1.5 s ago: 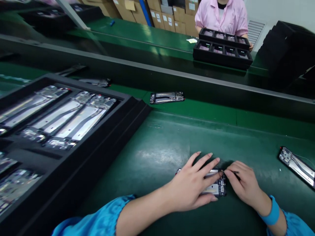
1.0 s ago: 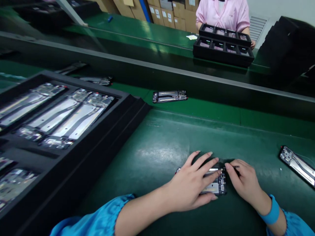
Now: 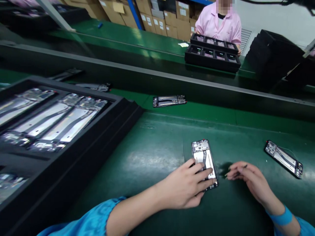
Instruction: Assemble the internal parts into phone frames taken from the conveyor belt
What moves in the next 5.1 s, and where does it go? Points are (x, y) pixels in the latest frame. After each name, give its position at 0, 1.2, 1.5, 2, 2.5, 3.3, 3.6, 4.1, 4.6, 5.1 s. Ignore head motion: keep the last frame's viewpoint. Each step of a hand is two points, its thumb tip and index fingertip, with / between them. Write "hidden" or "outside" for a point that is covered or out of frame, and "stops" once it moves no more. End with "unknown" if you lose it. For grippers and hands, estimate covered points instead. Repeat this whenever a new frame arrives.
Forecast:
open phone frame with flex cable: (205, 164) (200, 163) (200, 162) (202, 162) (201, 167) (198, 177) (202, 186) (200, 184) stops
left hand: (205, 196)/(215, 182) (205, 194)/(217, 182) (206, 194)/(217, 181) (206, 194)/(217, 182) (210, 173)/(217, 162) (208, 163)/(206, 160) (210, 175)/(208, 172) (210, 172)/(209, 176) (210, 171)/(212, 176) (213, 170)/(216, 176)
right hand: (239, 167)/(231, 170) (214, 153)/(217, 160) (216, 161)/(219, 168) (219, 177)/(224, 188) (218, 170)/(225, 183) (231, 152)/(233, 166) (224, 174)/(229, 186) (222, 179)/(224, 190) stops

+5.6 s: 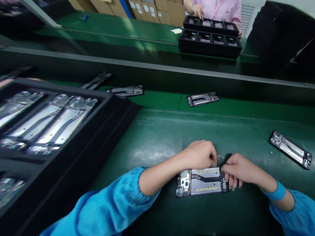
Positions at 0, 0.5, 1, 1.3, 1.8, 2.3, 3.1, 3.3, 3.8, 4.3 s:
open phone frame with flex cable: (202, 182) (206, 185) (207, 199) (208, 208) (249, 113) (263, 97) stops
open phone frame with flex cable: (203, 99) (203, 99) (203, 99) (203, 99) (203, 99) (223, 103) (207, 177) (203, 176) (200, 175) (199, 173)
left hand: (213, 165)/(216, 168) (215, 167)/(217, 165) (216, 167)/(215, 169) (215, 166)/(215, 167) (207, 108)/(202, 96) (207, 115)/(199, 100) (217, 165)/(213, 153) (224, 169)/(220, 161) (219, 168)/(216, 170) (221, 168)/(217, 172)
right hand: (226, 172)/(226, 182) (225, 172)/(226, 182) (225, 171)/(226, 179) (225, 158)/(224, 165) (251, 114)/(253, 121) (248, 113)/(243, 113) (227, 164)/(233, 165) (225, 180)/(229, 170) (226, 170)/(229, 182) (224, 170)/(230, 181)

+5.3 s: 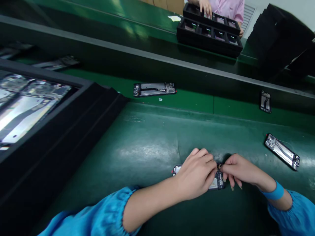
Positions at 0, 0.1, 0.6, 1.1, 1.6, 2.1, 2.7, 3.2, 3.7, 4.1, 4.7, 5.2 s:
thin black pry tool: hidden hidden hidden hidden (234, 169) (234, 170) (226, 158) (225, 158) (225, 159) (225, 158) hidden hidden
left hand: (216, 169)/(213, 174) (215, 168)/(213, 172) (218, 162)/(216, 165) (214, 194)/(220, 170) (213, 195)/(221, 168) unknown
right hand: (223, 172)/(225, 182) (223, 171)/(224, 182) (222, 170)/(227, 184) (225, 180)/(221, 187) (225, 165)/(228, 176) (224, 165)/(226, 175) (220, 167)/(226, 179) (219, 168)/(224, 181) (220, 168)/(224, 182) (220, 168)/(223, 181) (219, 166)/(222, 178) (219, 166)/(221, 178)

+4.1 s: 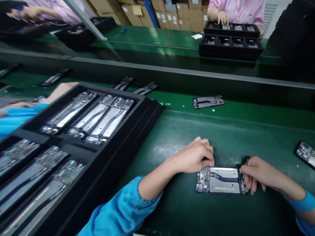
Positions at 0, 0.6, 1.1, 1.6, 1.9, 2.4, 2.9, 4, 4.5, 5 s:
open phone frame with flex cable: (221, 180) (225, 183) (228, 186) (232, 189) (249, 192) (272, 195) (264, 168) (289, 106) stops
open phone frame with flex cable: (209, 102) (209, 102) (209, 102) (209, 102) (209, 102) (209, 102) (209, 102) (250, 174) (230, 180) (226, 178)
left hand: (212, 164)/(212, 170) (234, 162)/(234, 168) (232, 165)/(234, 168) (231, 169)/(229, 167) (235, 167)/(236, 167) (244, 167)/(245, 168) (242, 144)/(240, 135) (229, 158)/(240, 147) (238, 168)/(237, 159) (236, 169)/(234, 171)
right hand: (242, 173)/(246, 186) (241, 171)/(244, 183) (240, 170)/(243, 184) (254, 156)/(244, 153) (243, 166)/(240, 172) (251, 164)/(252, 172) (269, 147)/(269, 154) (241, 129)/(235, 129) (240, 179)/(249, 179) (245, 175)/(248, 186)

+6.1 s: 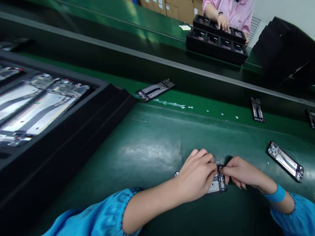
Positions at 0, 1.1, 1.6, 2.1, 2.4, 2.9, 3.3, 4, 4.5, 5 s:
thin black pry tool: hidden (234, 182) (234, 172) (229, 160) (225, 162) (226, 164) (225, 163) (224, 162) stops
left hand: (215, 171)/(214, 176) (213, 202)/(221, 175) (212, 204)/(223, 171) (214, 199)/(219, 172) (214, 199)/(219, 175) (191, 166)/(193, 167) (191, 166)/(193, 170) (205, 164)/(206, 169) (197, 166)/(196, 169) (202, 167)/(202, 170)
right hand: (223, 173)/(226, 184) (228, 181)/(224, 184) (225, 168)/(225, 176) (224, 159)/(227, 171) (221, 171)/(225, 180) (223, 172)/(226, 182) (222, 172)/(225, 182) stops

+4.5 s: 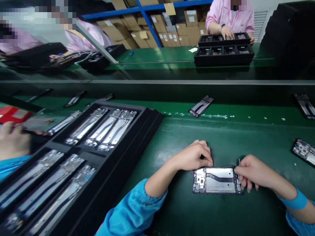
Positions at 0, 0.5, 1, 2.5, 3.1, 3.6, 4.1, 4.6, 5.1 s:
open phone frame with flex cable: (218, 180) (218, 180) (218, 180) (229, 182) (230, 181) (261, 113) (273, 107) stops
open phone frame with flex cable: (201, 106) (201, 106) (201, 106) (201, 106) (201, 106) (201, 106) (215, 120) (233, 180) (217, 181)
left hand: (213, 165)/(212, 168) (218, 166)/(218, 169) (230, 163)/(232, 168) (232, 167)/(241, 161) (232, 168)/(241, 161) (221, 118)/(212, 106) (215, 129)/(205, 109) (236, 178)/(241, 156) (234, 172)/(231, 173)
right hand: (238, 173)/(241, 182) (239, 174)/(241, 182) (238, 172)/(240, 181) (236, 162)/(239, 171) (236, 161)/(240, 171) (264, 118)/(266, 126) unknown

